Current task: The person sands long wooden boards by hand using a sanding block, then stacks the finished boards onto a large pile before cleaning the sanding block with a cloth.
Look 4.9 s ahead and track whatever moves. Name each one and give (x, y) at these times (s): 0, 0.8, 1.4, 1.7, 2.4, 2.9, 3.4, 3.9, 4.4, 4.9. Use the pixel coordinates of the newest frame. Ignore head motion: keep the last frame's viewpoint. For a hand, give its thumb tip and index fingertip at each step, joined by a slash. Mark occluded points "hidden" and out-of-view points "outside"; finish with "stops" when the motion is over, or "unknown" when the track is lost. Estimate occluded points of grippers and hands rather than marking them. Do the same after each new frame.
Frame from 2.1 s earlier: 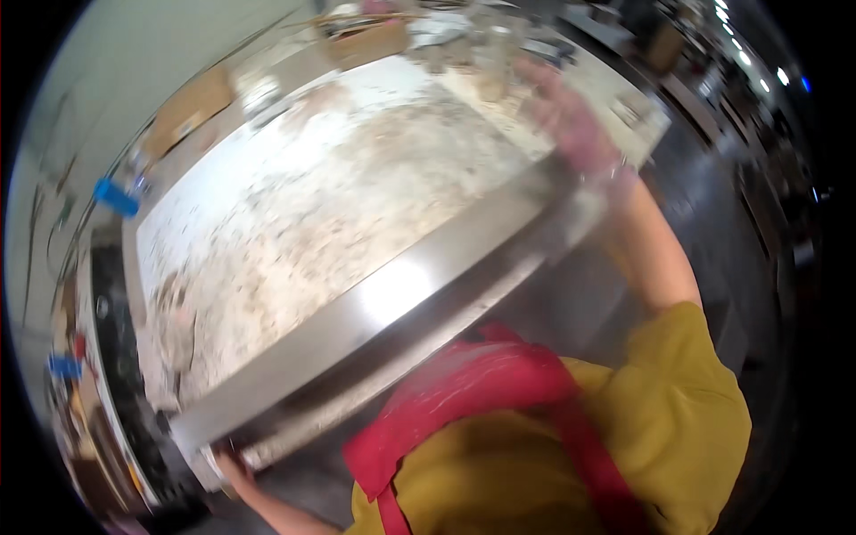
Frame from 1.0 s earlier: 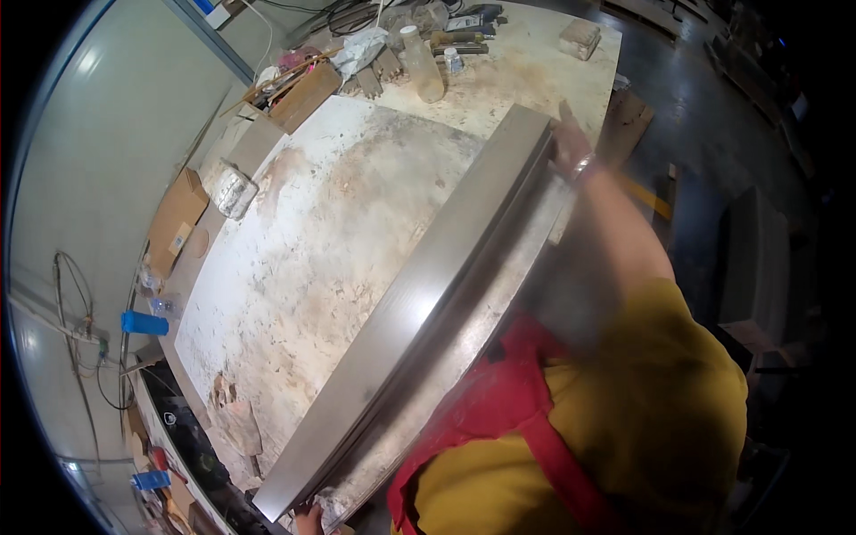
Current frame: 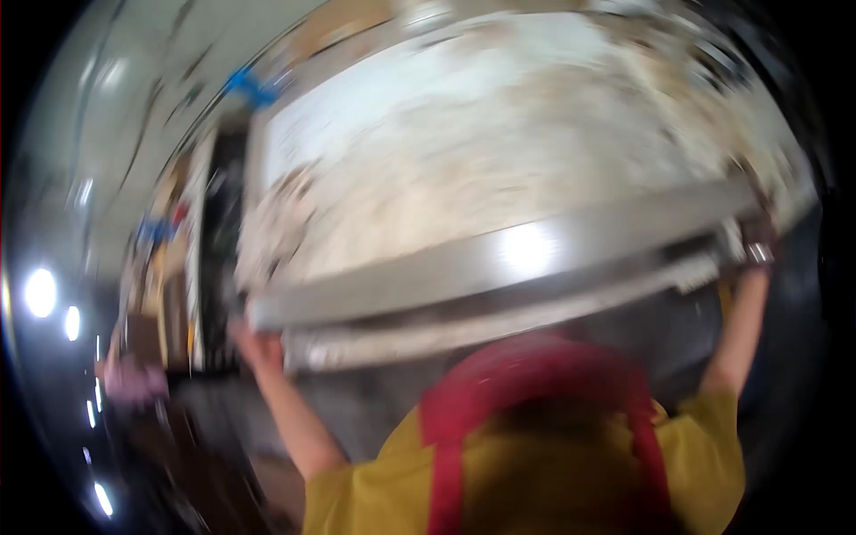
stack of long grey boards: (515, 257) (468, 243) (471, 232) (465, 235) (481, 307) (476, 327) (469, 403) (437, 533) outside outside
left hand: (234, 319)/(254, 295) (279, 304)/(293, 292) (322, 313)/(328, 306) (307, 306)/(316, 301) (330, 370)/(342, 362) (332, 399)/(347, 388) (381, 493)/(384, 482) outside outside outside
right hand: (766, 186)/(742, 162) (763, 173)/(748, 173) (723, 231)/(723, 205) (719, 231)/(719, 207) (711, 215)/(711, 192) (686, 188)/(685, 169) (544, 167)/(536, 150) (330, 316)/(330, 293) (233, 429)/(234, 416) (256, 504)/(257, 497)

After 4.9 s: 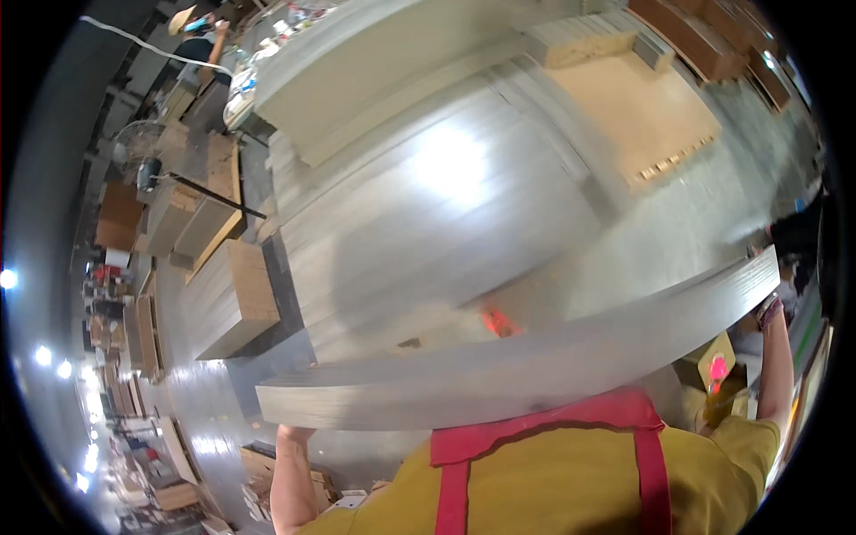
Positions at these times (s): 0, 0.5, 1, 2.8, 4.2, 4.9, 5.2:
stack of long grey boards: (535, 370) (508, 293) (496, 243) (419, 112) (422, 91) (386, 96) (368, 84)
left hand: (292, 386)/(311, 373) (313, 351)/(314, 341) (313, 311)/(312, 295) (271, 165)/(286, 159) (268, 176)/(277, 173) (259, 183)/(273, 179) (250, 157)/(260, 156)
right hand: (746, 247)/(743, 241) (698, 169)/(698, 170) (679, 125)/(679, 129) (556, 59)/(552, 56) (526, 71)/(523, 68) (492, 80)/(489, 84) (440, 52)/(435, 46)

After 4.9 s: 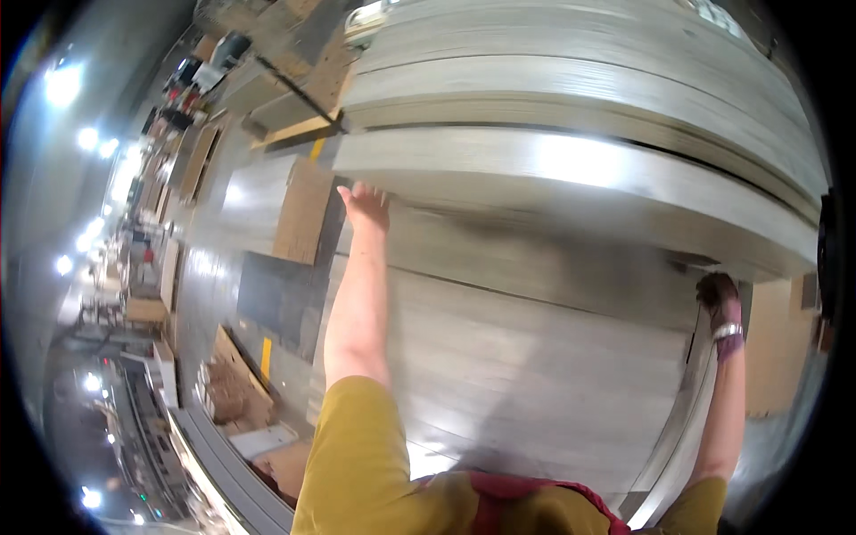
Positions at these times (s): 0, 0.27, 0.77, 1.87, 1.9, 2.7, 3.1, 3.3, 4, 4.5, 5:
stack of long grey boards: (582, 171) (577, 166) (570, 149) (645, 189) (648, 189) (598, 170) (625, 166) (625, 166) hidden hidden hidden
left hand: (335, 187)/(363, 177) (326, 162)/(352, 150) (362, 184)/(387, 175) (315, 142)/(352, 139) (315, 141)/(351, 139) (352, 135)/(368, 134) (312, 301)/(310, 292) (293, 382)/(301, 382) outside outside outside
right hand: (706, 285)/(699, 282) (711, 277)/(716, 256) (640, 331)/(643, 319) (813, 276)/(796, 266) (811, 267)/(792, 253) unknown

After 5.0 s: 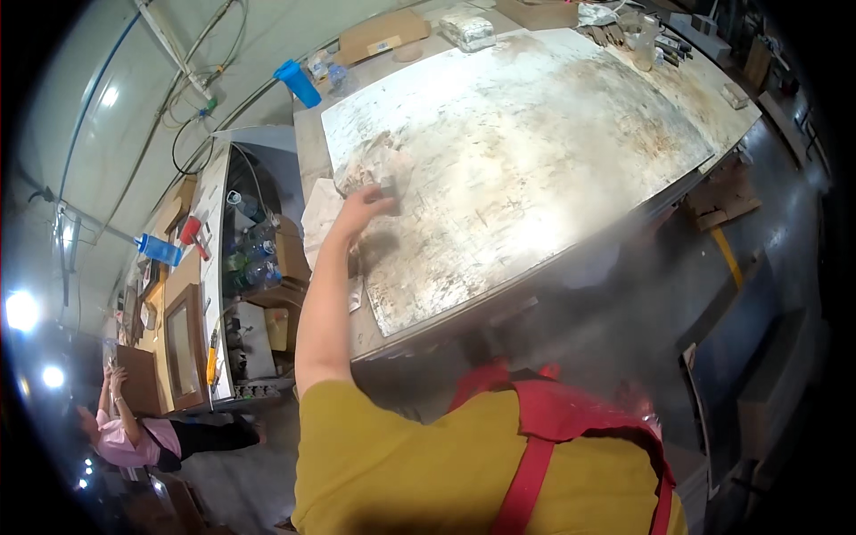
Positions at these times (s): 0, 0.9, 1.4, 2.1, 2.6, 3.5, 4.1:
grey sanding block: (388, 195) (473, 268) (363, 240) (337, 251) (344, 253) (350, 248) (427, 253)
left hand: (388, 204)/(388, 191) (338, 277)/(331, 270) (302, 241)/(303, 243) (298, 242)/(300, 246) (304, 253)/(304, 254) (315, 246)/(312, 249) (303, 242)/(298, 234)
right hand: (615, 396)/(618, 384) (483, 262)/(464, 266) (380, 239)/(362, 227) (358, 239)/(342, 234) (349, 242)/(347, 249) (356, 240)/(349, 242) (442, 248)/(423, 254)

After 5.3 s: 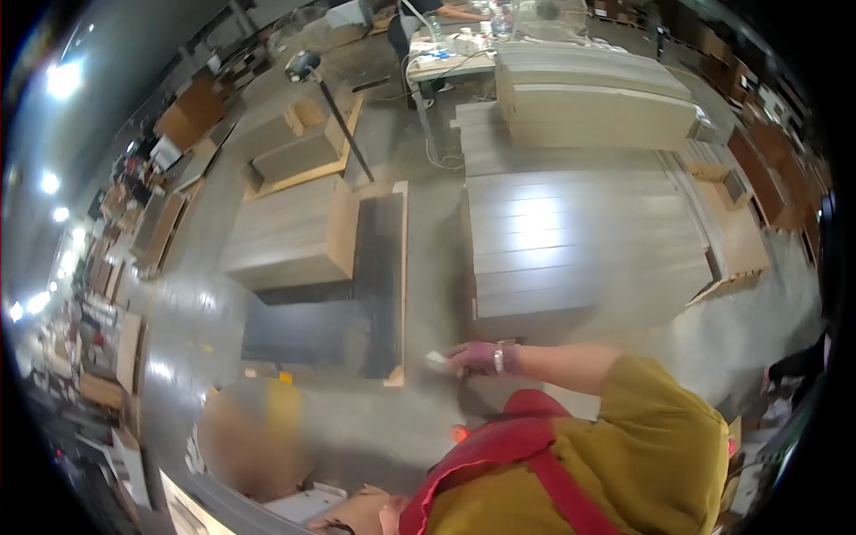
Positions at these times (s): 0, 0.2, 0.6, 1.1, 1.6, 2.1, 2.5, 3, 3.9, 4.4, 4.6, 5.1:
grey sanding block: (441, 361) (482, 325) (533, 280) (536, 269) (527, 245) (496, 174) (487, 158) (487, 80) (470, 70) (491, 67) (466, 73) (492, 82)
single long grey board: hidden hidden hidden hidden hidden (542, 39) (548, 41) (525, 42) (531, 53) (540, 54) (541, 56) (556, 52)
left hand: (407, 496)/(405, 497) (351, 418)/(349, 417) (396, 328)/(395, 326) (436, 207)/(434, 210) (457, 103)/(456, 101) (495, 71)/(507, 49) (500, 70)/(508, 59) (482, 66)/(486, 55) (487, 61)/(486, 67) (486, 62)/(485, 67) (485, 65)/(485, 69) (494, 63)/(501, 51)
right hand: (450, 366)/(444, 366) (486, 327)/(478, 329) (534, 285)/(529, 286) (540, 270)/(537, 275) (526, 247)/(529, 250) (492, 172)/(502, 180) (483, 155)/(492, 163) (479, 75)/(495, 85) (472, 75)/(480, 66) (484, 72)/(494, 69) (465, 79)/(473, 71) (481, 84)/(498, 84)

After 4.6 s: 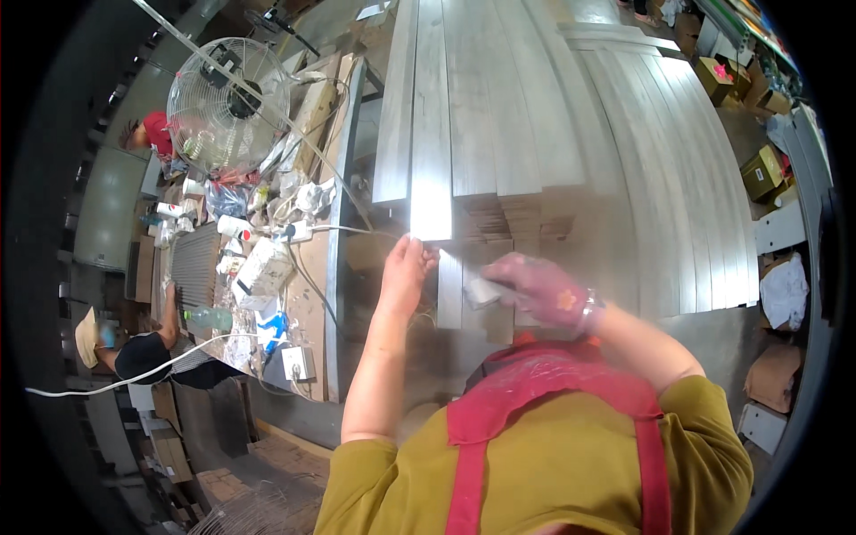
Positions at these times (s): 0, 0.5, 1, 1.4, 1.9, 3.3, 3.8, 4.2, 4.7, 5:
grey sanding block: (484, 289) (581, 230) (579, 240) (575, 251) (620, 262) (698, 281) (777, 318) (787, 349) (805, 375) hidden
single long grey board: (431, 104) (428, 74) (430, 72) (429, 68) (434, 61) (434, 61) (434, 61) hidden hidden hidden
left hand: (416, 236)/(424, 239) (424, 212)/(397, 184) (442, 207)/(428, 177) (449, 204)/(448, 181) (462, 248)/(446, 235) (488, 234)/(458, 220) (736, 316)/(731, 312) (766, 317)/(763, 311) (780, 324)/(776, 320) unknown
right hand: (508, 295)/(490, 270) (590, 256)/(591, 218) (584, 264)/(582, 228) (583, 276)/(582, 241) (621, 282)/(625, 249) (700, 297)/(699, 272) (781, 327)/(777, 311) (782, 359)/(780, 353) (805, 382)/(806, 372) unknown

